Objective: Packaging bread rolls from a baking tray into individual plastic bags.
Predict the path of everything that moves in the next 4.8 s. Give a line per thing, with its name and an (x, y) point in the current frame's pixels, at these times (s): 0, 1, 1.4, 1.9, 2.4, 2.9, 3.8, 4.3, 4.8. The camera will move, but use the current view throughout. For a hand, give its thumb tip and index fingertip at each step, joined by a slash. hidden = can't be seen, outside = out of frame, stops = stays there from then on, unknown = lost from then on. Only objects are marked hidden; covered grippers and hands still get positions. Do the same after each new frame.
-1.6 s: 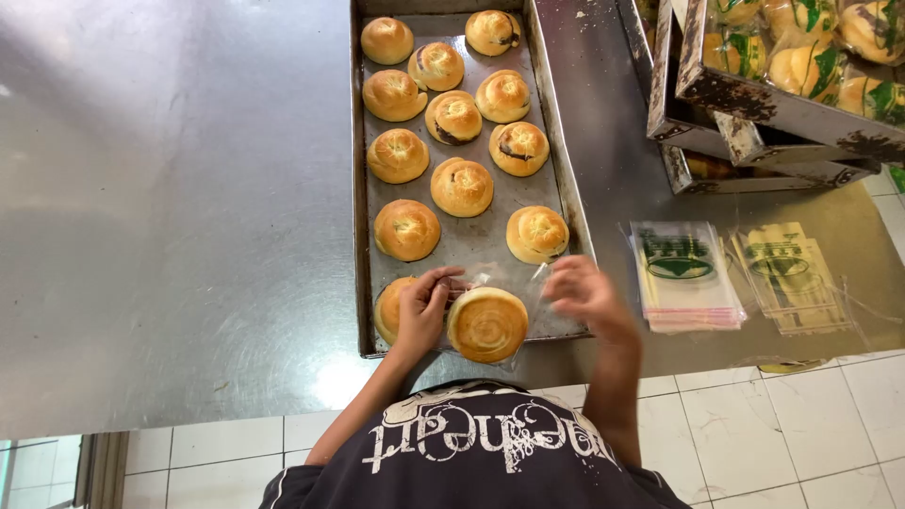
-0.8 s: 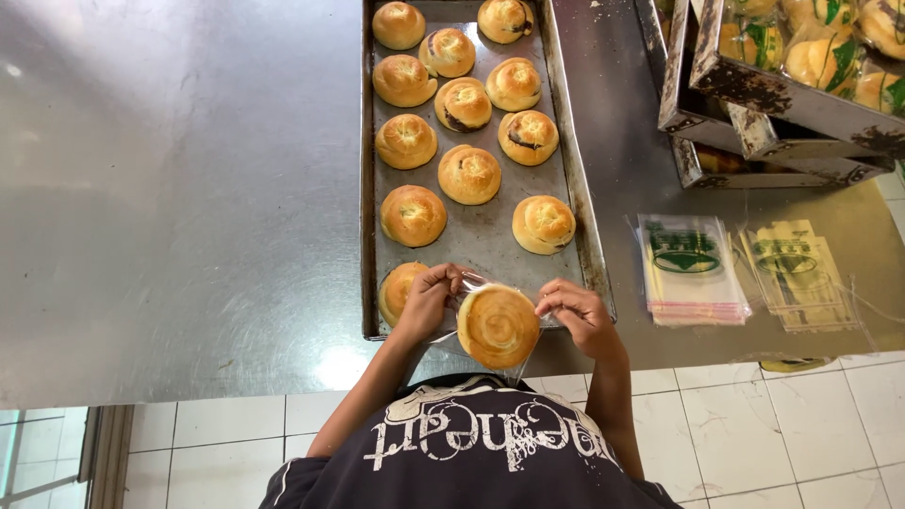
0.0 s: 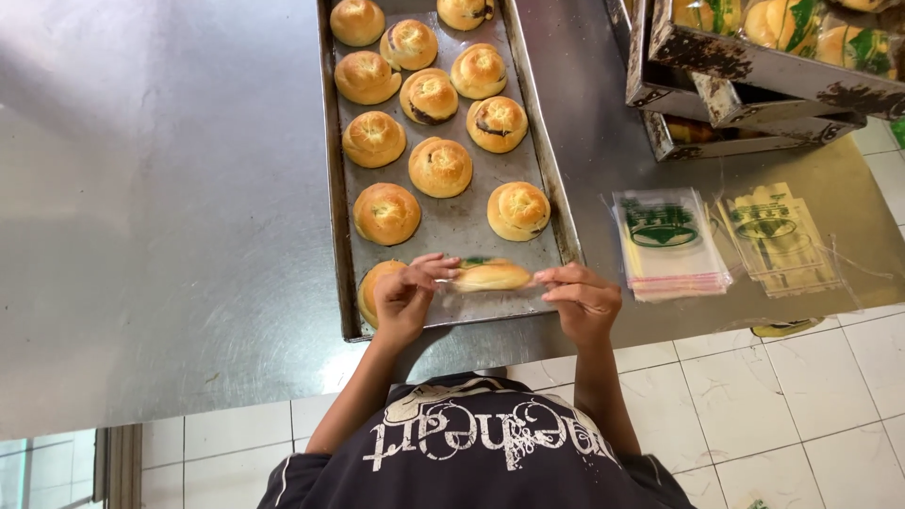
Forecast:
clear plastic bag with green logo: (772, 235) (772, 235) (772, 235) (772, 235) (764, 234) (766, 211) (640, 226) (600, 241) (555, 258)
clear plastic bag with green logo: (772, 235) (772, 235) (772, 235) (772, 235) (764, 234) (766, 211) (640, 226) (600, 241) (556, 258)
clear plastic bag with green logo: (778, 243) (778, 243) (778, 243) (778, 243) (805, 243) (898, 423) stops
left hand: (438, 277)/(437, 291) (430, 301)/(443, 298) (441, 300)/(455, 293) (447, 298)/(460, 289) (449, 305)/(458, 296) (447, 303)/(454, 293) (450, 301)/(460, 293) (592, 325)/(604, 292) (560, 300)/(575, 291)
right hand: (538, 284)/(540, 303) (684, 311)/(698, 309) (662, 271)/(684, 258) (666, 251)/(670, 248) (736, 259)/(769, 251) (767, 261)/(765, 252) (646, 253)/(641, 244) (594, 278)/(598, 291) (638, 262)/(694, 237)

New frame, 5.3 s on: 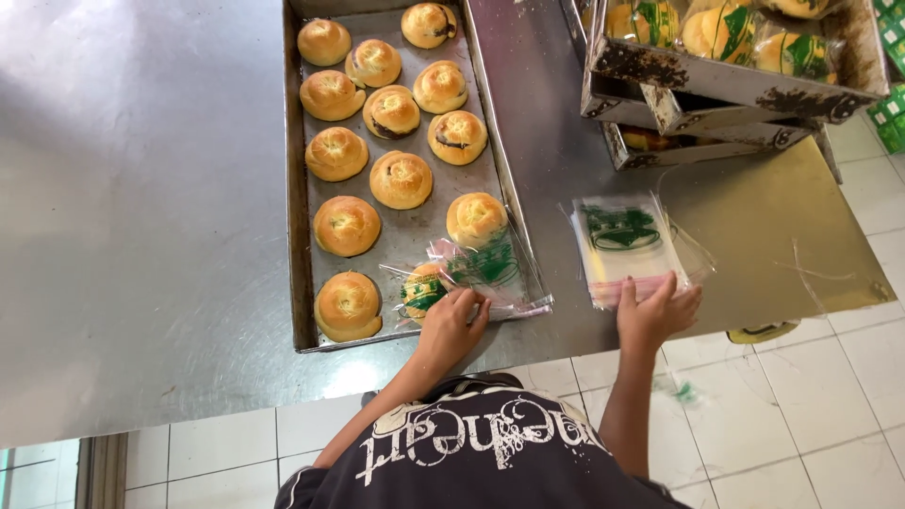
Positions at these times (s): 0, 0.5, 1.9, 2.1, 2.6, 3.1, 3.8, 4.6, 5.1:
golden swirl bread roll: (477, 219) (477, 219) (499, 216) (511, 225) (454, 318) (469, 333) (442, 330) (434, 359) (434, 363)
clear plastic bag with green logo: (485, 264) (445, 277) (395, 273) (389, 280) (375, 287) (391, 300) (379, 267) (409, 300) (413, 298)
clear plastic bag with green logo: (485, 264) (442, 279) (385, 285) (382, 289) (371, 292) (380, 290) stops
left hand: (489, 304)/(481, 305) (448, 308)/(463, 297) (395, 316)/(408, 307) (393, 306)/(400, 296) (394, 308)/(400, 295) (398, 321)/(397, 318) (402, 302)/(409, 292) (403, 299)/(419, 299) (386, 299)/(406, 278)
right hand: (628, 281)/(673, 272) (461, 329)/(460, 307) (493, 233)/(510, 195) (521, 221)/(538, 192) (457, 318)/(442, 254) (462, 348)/(441, 313) (444, 329)/(429, 290) (424, 377)/(414, 314) (423, 376)/(405, 310)

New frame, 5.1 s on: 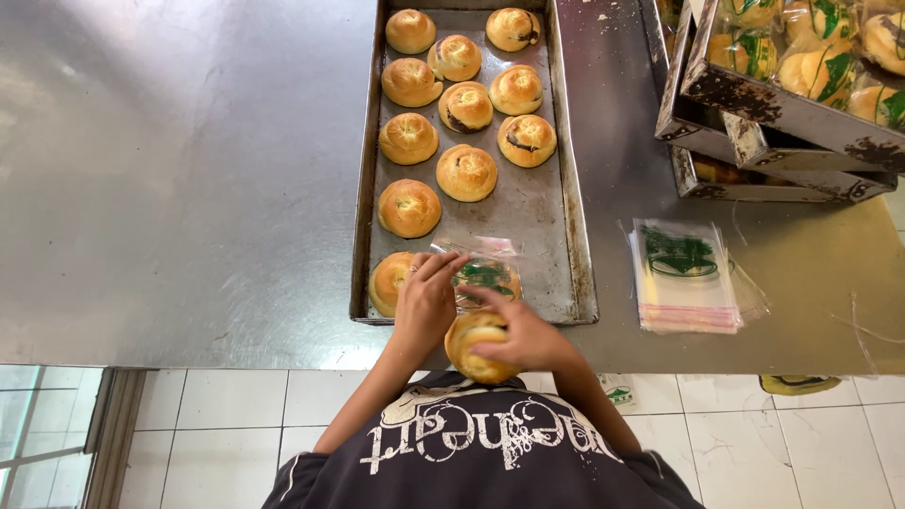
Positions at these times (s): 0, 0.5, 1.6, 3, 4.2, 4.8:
golden swirl bread roll: (482, 345) (494, 266) (480, 307) (511, 326) (505, 338) (530, 278)
clear plastic bag with green logo: (481, 277) (473, 244) (472, 285) (510, 321) (503, 330) (528, 276)
left hand: (447, 276)/(471, 257) (466, 284)/(491, 260) (458, 269)/(442, 208) (493, 309)/(506, 288) (446, 285)/(452, 301) (474, 289)/(464, 245)
right hand: (473, 355)/(461, 290) (533, 286)/(534, 257) (473, 307)/(490, 262) (536, 265)/(523, 275) (564, 312)/(556, 329) (551, 259)/(553, 236)

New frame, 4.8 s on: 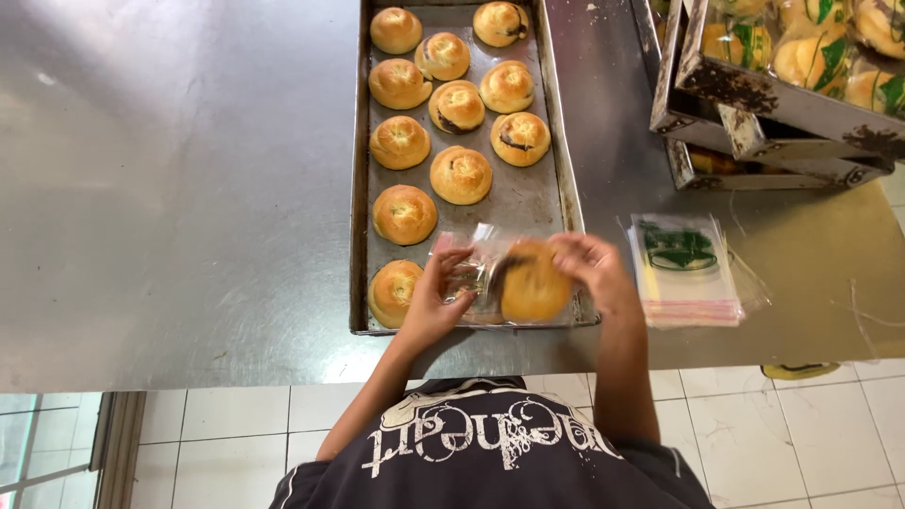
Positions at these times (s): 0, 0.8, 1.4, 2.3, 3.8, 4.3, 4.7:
bread roll in clear printed bag: (474, 283) (474, 283) (474, 283) (472, 288) (518, 286) stops
golden swirl bread roll: (533, 281) (518, 212) stops
golden swirl bread roll: (396, 293) (396, 293) (396, 293) (396, 293) (393, 290) (382, 326) (461, 328)
clear plastic bag with green logo: (530, 279) (518, 209) stops
clear plastic bag with green logo: (467, 264) (474, 272) (493, 268) (370, 275) (220, 276) (337, 265) (414, 256)
left hand: (477, 296)/(464, 252) (443, 323)/(466, 268) (481, 297)/(486, 282) (412, 297)/(427, 296) (289, 290)/(295, 284) (371, 294)/(394, 272) (412, 300)/(427, 310)
right hand: (553, 261)/(554, 237) (542, 326)/(543, 324) (754, 361)/(746, 360) (471, 302)/(469, 279) (406, 312)/(417, 260) (398, 353)/(390, 294) (450, 335)/(477, 251)

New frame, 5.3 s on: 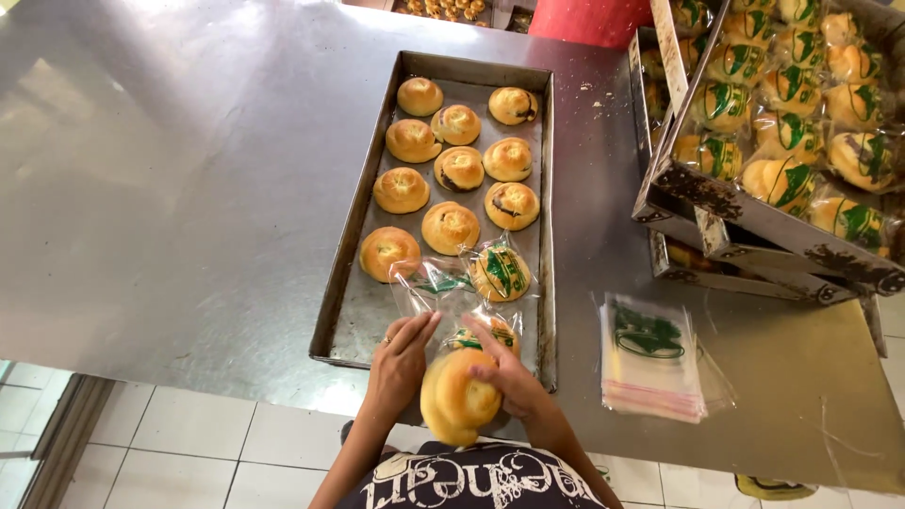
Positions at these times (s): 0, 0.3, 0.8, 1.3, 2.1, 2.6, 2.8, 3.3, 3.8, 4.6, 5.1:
golden swirl bread roll: (461, 394) (468, 377) (432, 324) (399, 314) (416, 287) (405, 302) (377, 308) (388, 349) (414, 320) (425, 349) (421, 348)
clear plastic bag with green logo: (441, 290) (440, 281) (414, 257) (383, 263) (414, 280) (415, 302) (390, 308) (399, 348) (425, 311) (438, 339) (435, 339)
left hand: (423, 344)/(438, 315) (426, 344)/(437, 315) (403, 328)/(408, 301) (376, 316)/(384, 293) (412, 344)/(431, 314) (394, 310)/(418, 269) (385, 307)/(411, 265) (374, 322)/(386, 257) (392, 302)/(410, 292) (429, 367)/(438, 316) (417, 328)/(427, 318)
right hand: (470, 371)/(462, 321) (490, 346)/(470, 314) (462, 337)/(451, 294) (424, 347)/(429, 312) (446, 333)/(459, 315) (449, 325)/(450, 315) (427, 363)/(484, 276) (412, 363)/(409, 317) (473, 321)/(442, 287) (475, 311)/(462, 311) (466, 317)/(453, 314)

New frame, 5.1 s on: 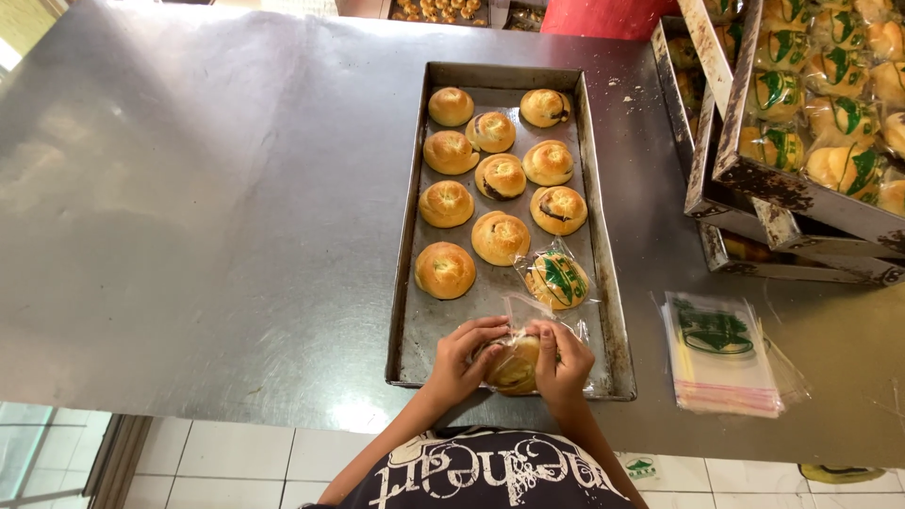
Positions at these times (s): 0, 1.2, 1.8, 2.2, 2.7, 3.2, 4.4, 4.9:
golden swirl bread roll: (515, 365) (523, 366) (512, 372) (509, 370) (512, 372) (499, 360) (494, 372) (511, 371)
clear plastic bag with green logo: (518, 353) (523, 361) (512, 369) (509, 366) (512, 369) (498, 356) (493, 364) (512, 367)
left hand: (500, 344)/(508, 333) (498, 353)/(514, 333) (489, 361)/(502, 330) (488, 350)/(501, 324) (491, 361)/(516, 332) (455, 320)/(478, 305) (449, 335)/(452, 336) (474, 329)/(487, 319)
right hand: (546, 328)/(530, 325) (555, 302)/(550, 324) (508, 325)/(511, 323) (513, 339)/(517, 328) (520, 321)/(521, 328) (724, 308)/(718, 318) (538, 349)/(532, 363) (555, 359)/(559, 333)

